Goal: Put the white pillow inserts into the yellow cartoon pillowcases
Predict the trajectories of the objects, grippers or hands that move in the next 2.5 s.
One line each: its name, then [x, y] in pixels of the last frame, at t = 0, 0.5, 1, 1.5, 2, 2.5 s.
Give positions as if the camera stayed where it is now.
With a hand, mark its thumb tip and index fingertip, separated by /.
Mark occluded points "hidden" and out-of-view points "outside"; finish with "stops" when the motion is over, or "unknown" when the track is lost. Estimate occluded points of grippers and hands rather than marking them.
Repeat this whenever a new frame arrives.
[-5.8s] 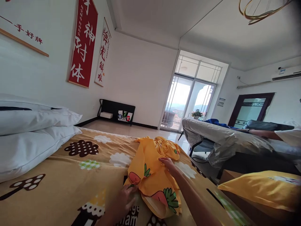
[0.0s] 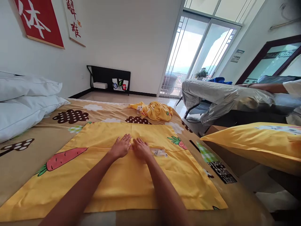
yellow carrot-print pillowcase: [127, 163] [125, 162] [123, 157] [125, 154] [130, 149] [128, 147]
left hand: [128, 146]/[129, 139] [95, 132]/[92, 130] [105, 136]/[109, 131] [103, 135]/[102, 131] [129, 149]/[131, 143] [139, 134]/[139, 131]
right hand: [135, 144]/[136, 139] [160, 137]/[164, 135] [105, 141]/[106, 134] [151, 132]/[154, 129] [162, 134]/[164, 131] [162, 134]/[164, 130]

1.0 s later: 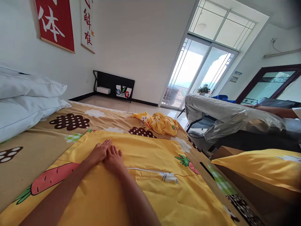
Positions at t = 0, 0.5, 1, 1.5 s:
yellow carrot-print pillowcase: [125, 178] [126, 172] [133, 166] [131, 164]
left hand: [105, 149]/[111, 143] [103, 147]/[103, 141] [133, 168]/[135, 159] [144, 149]/[144, 144]
right hand: [107, 156]/[108, 146] [157, 147]/[160, 144] [168, 150]/[170, 146] [169, 150]/[170, 146]

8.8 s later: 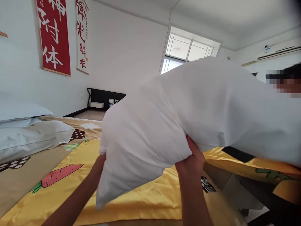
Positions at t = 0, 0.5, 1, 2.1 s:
white pillow insert: [188, 116] [161, 154] [151, 152] [149, 156]
left hand: [116, 146]/[117, 141] [118, 145]/[119, 141] [121, 153]/[125, 149] unknown

